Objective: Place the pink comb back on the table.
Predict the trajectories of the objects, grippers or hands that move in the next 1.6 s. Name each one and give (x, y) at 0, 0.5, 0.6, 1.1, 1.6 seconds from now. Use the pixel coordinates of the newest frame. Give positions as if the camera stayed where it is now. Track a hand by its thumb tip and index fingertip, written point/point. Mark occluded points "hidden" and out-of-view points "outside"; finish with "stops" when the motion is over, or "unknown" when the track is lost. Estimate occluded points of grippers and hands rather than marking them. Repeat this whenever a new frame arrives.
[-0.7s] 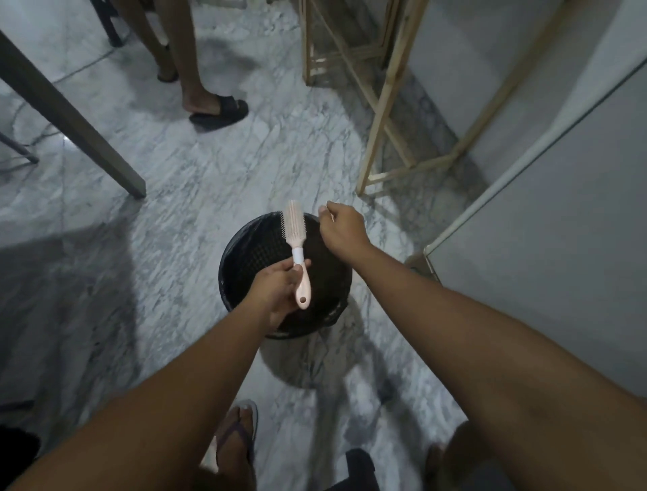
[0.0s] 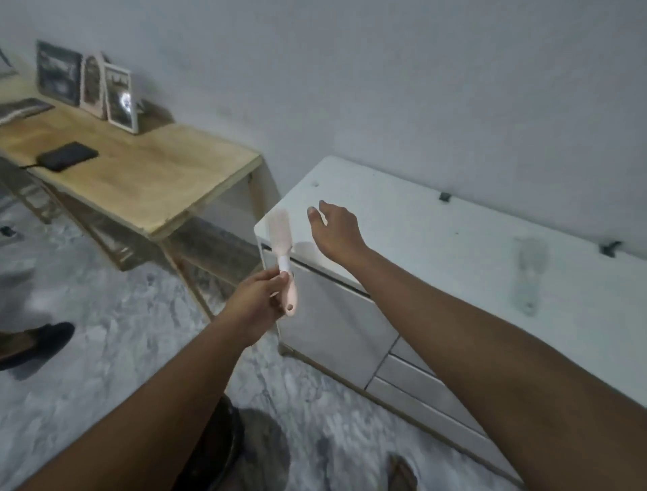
pink hairbrush comb: (284, 261) (487, 244) (509, 247) (508, 253) (513, 259)
left hand: (289, 279)/(295, 274) (488, 259)/(490, 258) (512, 263)/(509, 262) (507, 263)/(502, 272) (512, 268)/(503, 269)
right hand: (312, 210)/(323, 205) (519, 206)/(519, 207) (538, 213)/(524, 226) (534, 230)/(530, 243) (538, 228)/(554, 235)

